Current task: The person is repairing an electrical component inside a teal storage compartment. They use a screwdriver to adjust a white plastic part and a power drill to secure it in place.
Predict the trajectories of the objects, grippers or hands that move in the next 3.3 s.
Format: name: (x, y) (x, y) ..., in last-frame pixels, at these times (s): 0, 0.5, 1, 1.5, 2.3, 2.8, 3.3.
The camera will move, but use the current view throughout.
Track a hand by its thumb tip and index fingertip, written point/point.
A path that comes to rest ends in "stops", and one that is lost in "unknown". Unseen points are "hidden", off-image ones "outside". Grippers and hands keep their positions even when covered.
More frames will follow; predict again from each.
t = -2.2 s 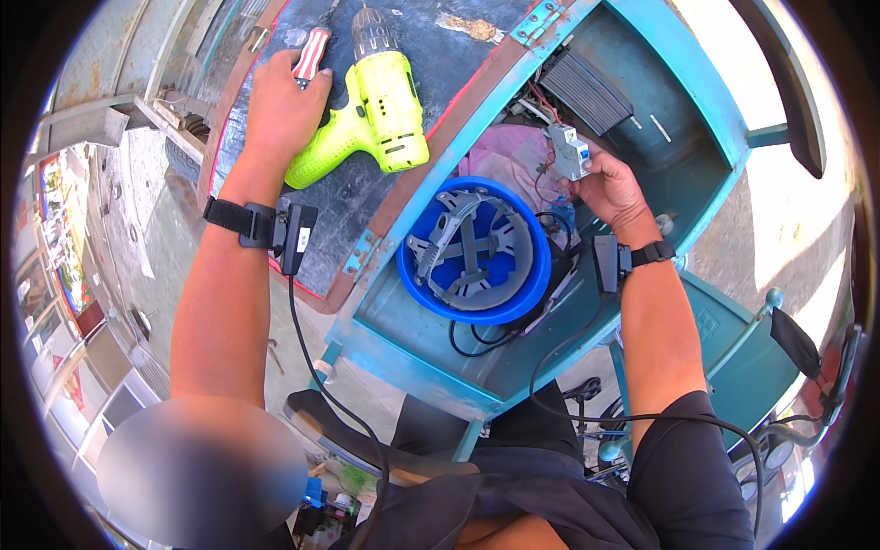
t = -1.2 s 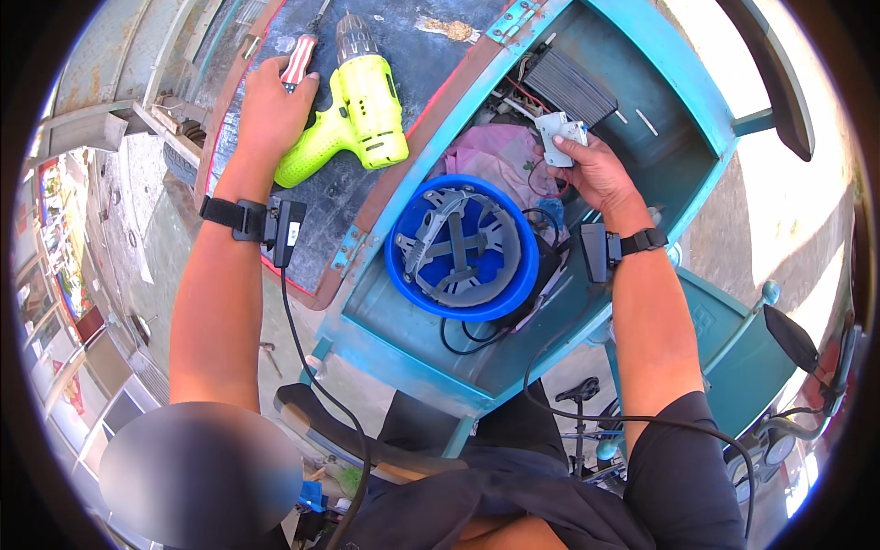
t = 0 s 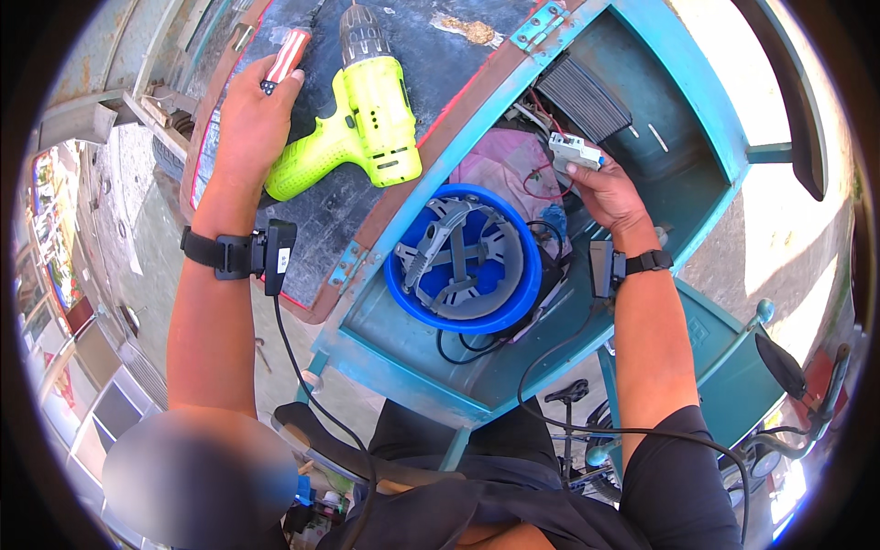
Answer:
white plastic circuit breaker: (575, 154) (575, 155) (626, 94) (618, 54) (620, 46) (621, 53) (630, 47)
left hand: (296, 74)/(283, 60) (297, 74)/(282, 60) (297, 75)/(279, 61) (295, 77)/(278, 59) (285, 85)/(268, 66) (279, 85)/(264, 66) (277, 88)/(260, 66)
right hand: (569, 167)/(561, 139) (570, 166)/(562, 141) (625, 105)/(641, 90) (612, 62)/(635, 50) (617, 56)/(644, 55) (612, 63)/(647, 42) (618, 63)/(655, 45)

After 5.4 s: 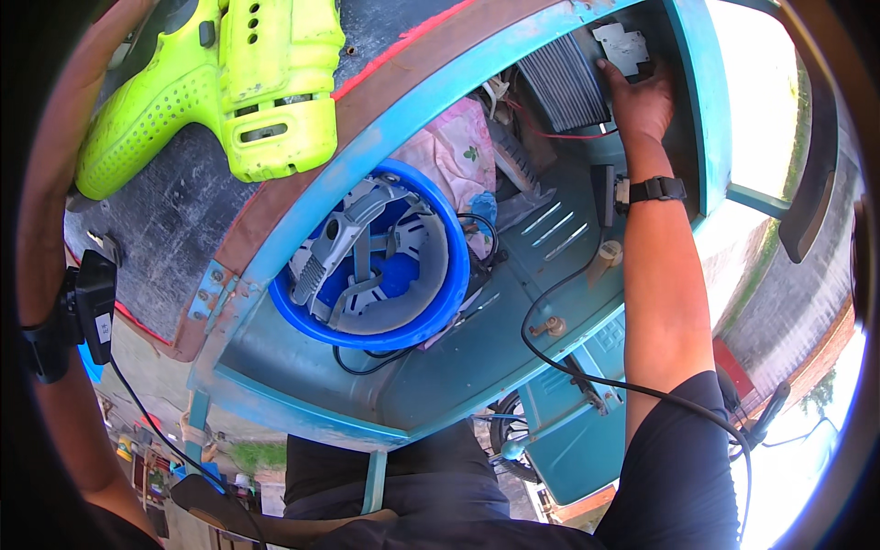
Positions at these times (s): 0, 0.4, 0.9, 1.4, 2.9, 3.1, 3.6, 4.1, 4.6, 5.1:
neon yellow-green cordless drill: (247, 76) (247, 76) (247, 76) (130, 95) (554, 51) (551, 49) (555, 49) (561, 58) (568, 65) (570, 62)
white plastic circuit breaker: (622, 48) (624, 57) (605, 52) (605, 48) (595, 42) (593, 40) (594, 41) (589, 37) (591, 38) (597, 44)
right hand: (600, 64)/(650, 57) (605, 68)/(650, 60) (596, 68)/(638, 60) (591, 62)/(632, 56) (584, 59)/(614, 65) (582, 60)/(610, 69) (585, 57)/(616, 62) (575, 58)/(596, 74) (579, 59)/(600, 68) (587, 59)/(613, 66)

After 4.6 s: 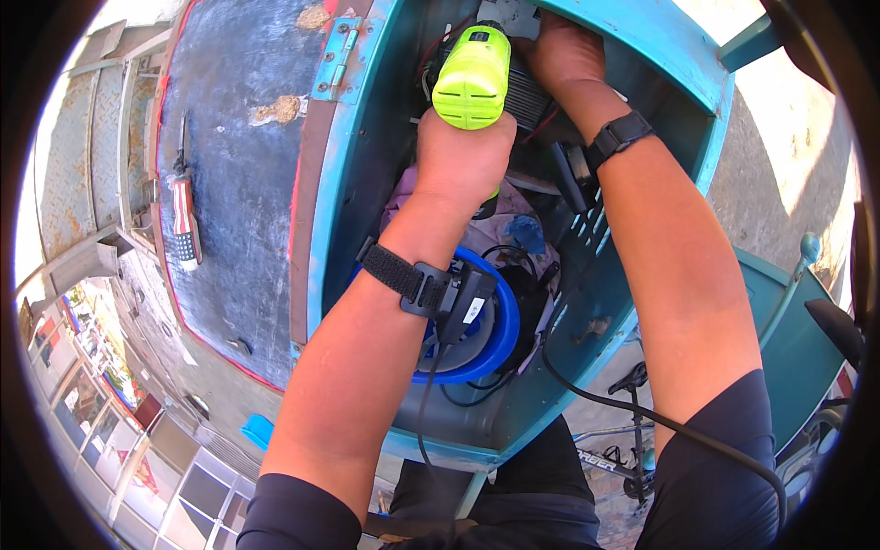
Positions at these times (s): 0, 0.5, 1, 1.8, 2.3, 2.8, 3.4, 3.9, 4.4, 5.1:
neon yellow-green cordless drill: (473, 77) (469, 74) (438, 94) (441, 84) (469, 79) (474, 83) (472, 73) (465, 74) (439, 137) (425, 138)
left hand: (501, 115)/(498, 111) (504, 114)/(501, 106) (493, 125)/(485, 115) (496, 116)/(491, 109) (501, 121)/(497, 108) (504, 115)/(496, 104) (504, 112)/(502, 98) (504, 116)/(499, 104) (482, 178)/(473, 147) (474, 180)/(463, 148)
right hand: (516, 44)/(547, 33) (519, 40)/(553, 22) (516, 42)/(554, 23) (513, 40)/(553, 17) (515, 41)/(551, 23) (519, 40)/(550, 20) (519, 40)/(551, 16) (516, 43)/(552, 24) (520, 41)/(557, 14) (528, 40)/(557, 8)

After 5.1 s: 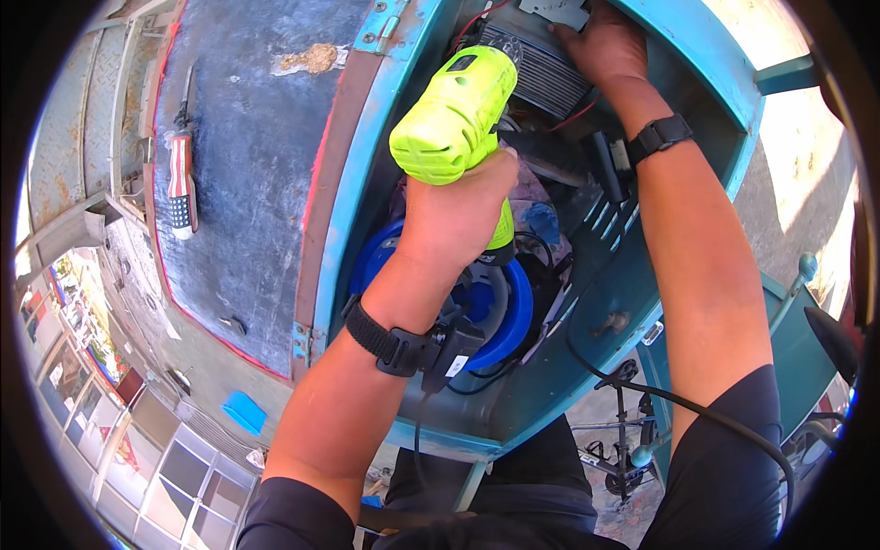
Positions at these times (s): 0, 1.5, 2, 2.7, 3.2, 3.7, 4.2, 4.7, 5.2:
neon yellow-green cordless drill: (458, 113) (473, 86) (481, 63) (495, 61) (492, 60) (489, 57) (485, 54) (486, 44) (482, 46)
white plastic circuit breaker: (554, 11) (559, 17) (566, 17) (567, 12) (563, 9) (542, 7) (530, 1) outside outside
left hand: (509, 161)/(498, 127) (529, 124)/(521, 113) (539, 96)/(534, 93) (526, 103)/(524, 91) (522, 99)/(517, 83) (531, 102)/(526, 87) (528, 98)/(524, 85) (529, 90)/(525, 80) (526, 89)/(522, 84)
right hand: (561, 30)/(593, 3) (557, 30)/(591, 8) (556, 26)/(592, 0) (558, 16)/(574, 6) (556, 16)/(563, 2) (543, 24)/(546, 16) (545, 9)/(548, 0) outside outside

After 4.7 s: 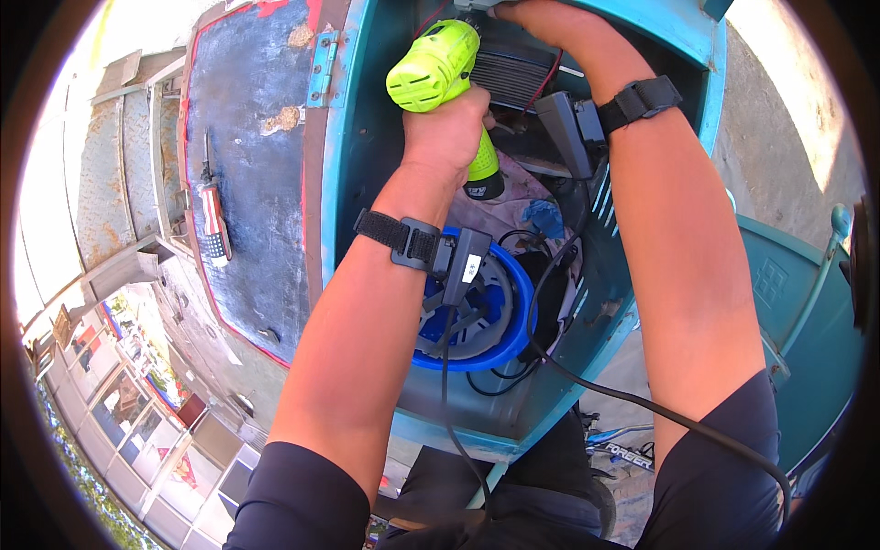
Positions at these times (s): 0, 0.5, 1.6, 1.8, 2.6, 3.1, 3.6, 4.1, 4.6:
neon yellow-green cordless drill: (436, 67) (430, 71) (340, 297) (293, 342) (269, 346) (253, 367) (339, 454) (467, 535) (447, 485)
white plastic circuit breaker: (476, 5) (465, 7) (486, 55) (484, 91) (512, 166) (493, 179) stops
left hand: (486, 99)/(482, 90) (482, 99)/(478, 96) (387, 339)/(386, 314) (337, 372)/(333, 332) (278, 364)/(252, 335) (276, 387)/(249, 361) (389, 489)/(280, 426) (442, 543)/(386, 516) outside/(422, 460)
right hand: (487, 6)/outside (478, 7)/outside (487, 79)/(520, 35) (488, 116)/(515, 71) (493, 204)/(520, 171) (475, 227)/(510, 165) (363, 532)/(336, 440) (449, 524)/(452, 477) (492, 485)/(487, 441)

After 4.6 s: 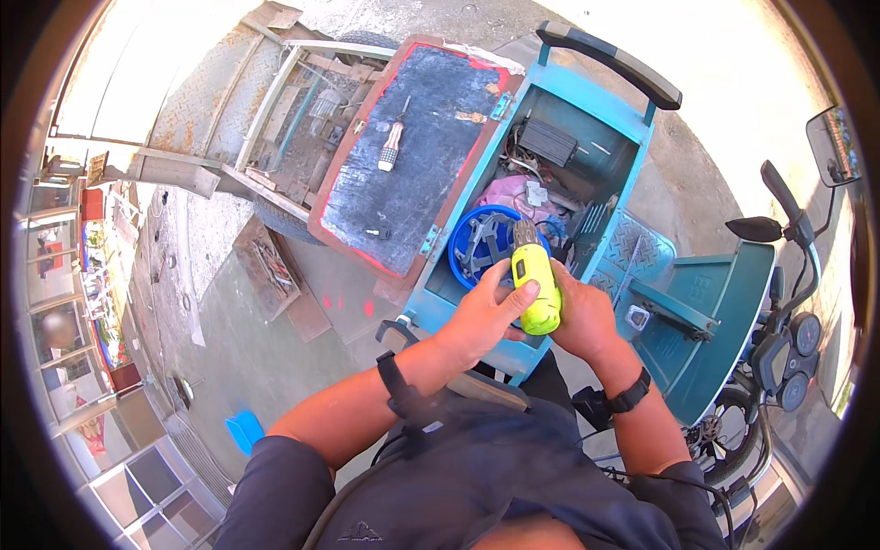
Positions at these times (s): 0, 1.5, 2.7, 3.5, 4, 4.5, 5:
neon yellow-green cordless drill: (533, 279) (543, 137) stops
left hand: (534, 283)/(519, 266) (550, 138)/(532, 130) (550, 138)/(532, 130) (546, 138)/(530, 130) (545, 137)/(530, 131) (547, 137)/(530, 130) (548, 128)/(534, 123)
right hand: (545, 313)/(551, 260) (552, 167)/(562, 155) (550, 168)/(560, 155) (550, 167)/(559, 157) (547, 167)/(559, 156) stops

